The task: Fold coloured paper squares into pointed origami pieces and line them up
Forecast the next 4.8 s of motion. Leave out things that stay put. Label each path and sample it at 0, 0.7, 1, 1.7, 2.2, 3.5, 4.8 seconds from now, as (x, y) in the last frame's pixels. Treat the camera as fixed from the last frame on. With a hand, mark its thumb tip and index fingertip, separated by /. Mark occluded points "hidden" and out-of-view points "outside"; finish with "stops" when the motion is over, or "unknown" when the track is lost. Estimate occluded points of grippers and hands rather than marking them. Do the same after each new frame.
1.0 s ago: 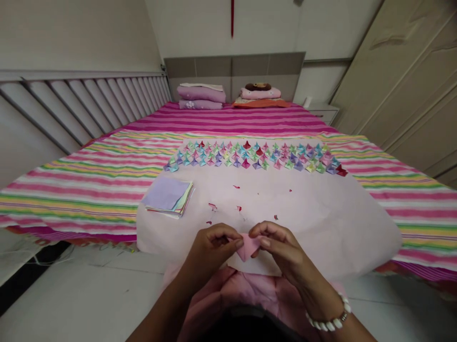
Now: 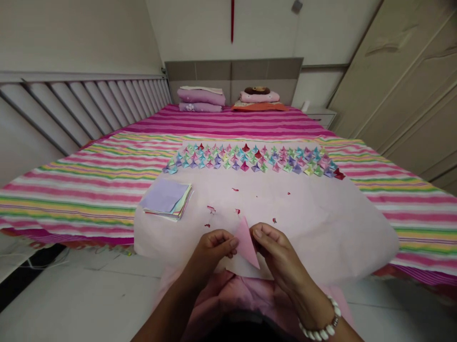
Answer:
pink origami paper: (245, 243) (247, 250) (249, 248) (249, 244) (243, 230) (247, 238) (245, 235)
left hand: (238, 239)/(235, 249) (242, 245)/(235, 255) (242, 245)/(235, 254) (241, 240)/(236, 249) (249, 236)/(239, 219) (240, 241)/(249, 222) (243, 231)/(235, 219)
right hand: (251, 229)/(254, 243) (251, 228)/(253, 244) (253, 227)/(255, 244) (246, 247)/(246, 247) (248, 232)/(245, 238) (254, 235)/(246, 232) (248, 232)/(249, 222)

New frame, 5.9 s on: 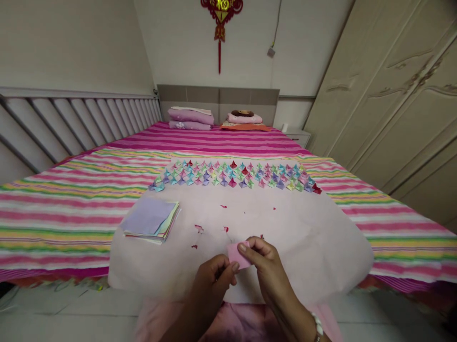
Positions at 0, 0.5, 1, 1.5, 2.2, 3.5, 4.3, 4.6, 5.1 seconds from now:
pink origami paper: (239, 256) (232, 245) (235, 249) (232, 258) (232, 262) (231, 249) (236, 260) (234, 259) (231, 261)
left hand: (239, 263)/(234, 282) (230, 255)/(229, 275) (235, 261)/(234, 262) (227, 258)/(224, 251) (226, 262)/(234, 262) (232, 256)/(232, 263) (233, 268)/(241, 284) (223, 254)/(230, 253) (231, 261)/(231, 258)
right hand: (240, 243)/(245, 257) (238, 254)/(242, 240) (237, 255)/(240, 256) (233, 262)/(237, 262) (237, 263)/(236, 258) (237, 251)/(243, 226) (235, 262)/(238, 267) (233, 261)/(238, 262) (231, 263)/(234, 260)

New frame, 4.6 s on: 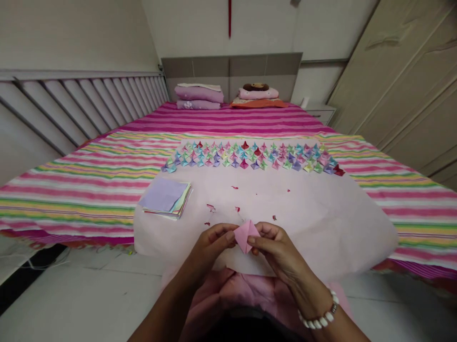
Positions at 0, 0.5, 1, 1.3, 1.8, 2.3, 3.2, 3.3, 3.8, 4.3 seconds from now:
left hand: (235, 231)/(242, 230) (243, 237)/(243, 235) (238, 236)/(245, 239) (246, 243)/(244, 239) (233, 226)/(238, 234) (239, 233)/(242, 231) (242, 236)/(240, 235) (243, 234)/(241, 233) (248, 235)/(249, 226) (247, 233)/(245, 222)
right hand: (246, 238)/(250, 238) (243, 239)/(246, 237) (252, 242)/(249, 236) (245, 240)/(247, 228) (250, 233)/(249, 214) (251, 228)/(248, 222) (246, 235)/(244, 229) (244, 233)/(243, 233) (246, 231)/(238, 227) (253, 227)/(246, 225)

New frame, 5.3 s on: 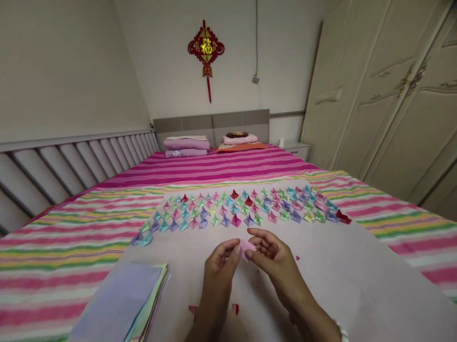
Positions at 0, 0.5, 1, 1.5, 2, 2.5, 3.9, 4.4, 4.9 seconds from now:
pink origami paper: (247, 249) (244, 231) (246, 243) (242, 239) (238, 235) (237, 236) (237, 241) (237, 240) (237, 237)
left hand: (239, 245)/(240, 241) (247, 234)/(248, 240) (248, 240)/(244, 252) (245, 237)/(245, 243) (237, 230)/(238, 237) (236, 234)/(232, 234) (237, 238)/(238, 238) (237, 235)/(238, 241) (240, 239)/(234, 230)
right hand: (245, 249)/(248, 230) (245, 229)/(247, 214) (245, 232)/(245, 214) (242, 230)/(243, 236) (240, 233)/(243, 238) (239, 237)/(241, 233) (239, 239)/(241, 236) (239, 239)/(239, 238) (238, 238)/(239, 225)

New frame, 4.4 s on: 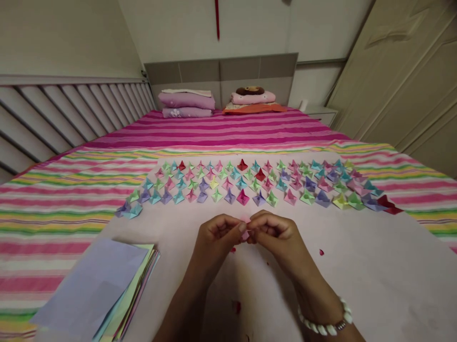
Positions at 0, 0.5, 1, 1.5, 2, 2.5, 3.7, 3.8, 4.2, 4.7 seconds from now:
pink origami paper: (245, 230) (245, 224) (246, 223) (249, 221) (247, 219) (255, 228) (248, 231) (248, 231) (246, 231) (251, 226)
left hand: (245, 224)/(245, 229) (248, 227)/(240, 213) (247, 227)/(246, 230) (248, 224)/(247, 227) (249, 222)/(249, 230) (252, 232)/(254, 241) (246, 227)/(244, 227) (244, 227)/(245, 226) (239, 226)/(244, 227) (253, 228)/(246, 230)
right hand: (248, 230)/(248, 229) (247, 227)/(249, 207) (247, 227)/(250, 205) (252, 224)/(254, 198) (255, 218)/(258, 196) (255, 227)/(252, 218) (249, 229)/(251, 226) (249, 230)/(252, 225) (252, 232)/(252, 229) (256, 226)/(249, 212)

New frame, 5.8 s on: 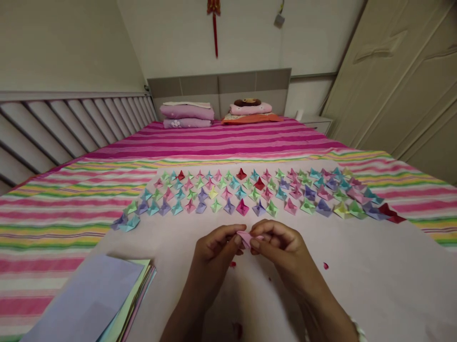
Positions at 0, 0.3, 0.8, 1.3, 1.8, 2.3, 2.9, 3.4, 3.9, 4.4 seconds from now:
left hand: (241, 235)/(244, 227) (240, 235)/(243, 230) (238, 234)/(243, 228) (237, 231)/(244, 230) (242, 232)/(243, 231) (244, 234)/(245, 233) (243, 234)/(246, 240) (243, 231)/(245, 240) (247, 234)/(244, 244) (242, 230)/(243, 250)
right hand: (251, 240)/(252, 236) (243, 248)/(250, 242) (244, 244)/(250, 240) (246, 242)/(249, 240) (244, 243)/(246, 231) (249, 239)/(250, 240) stops

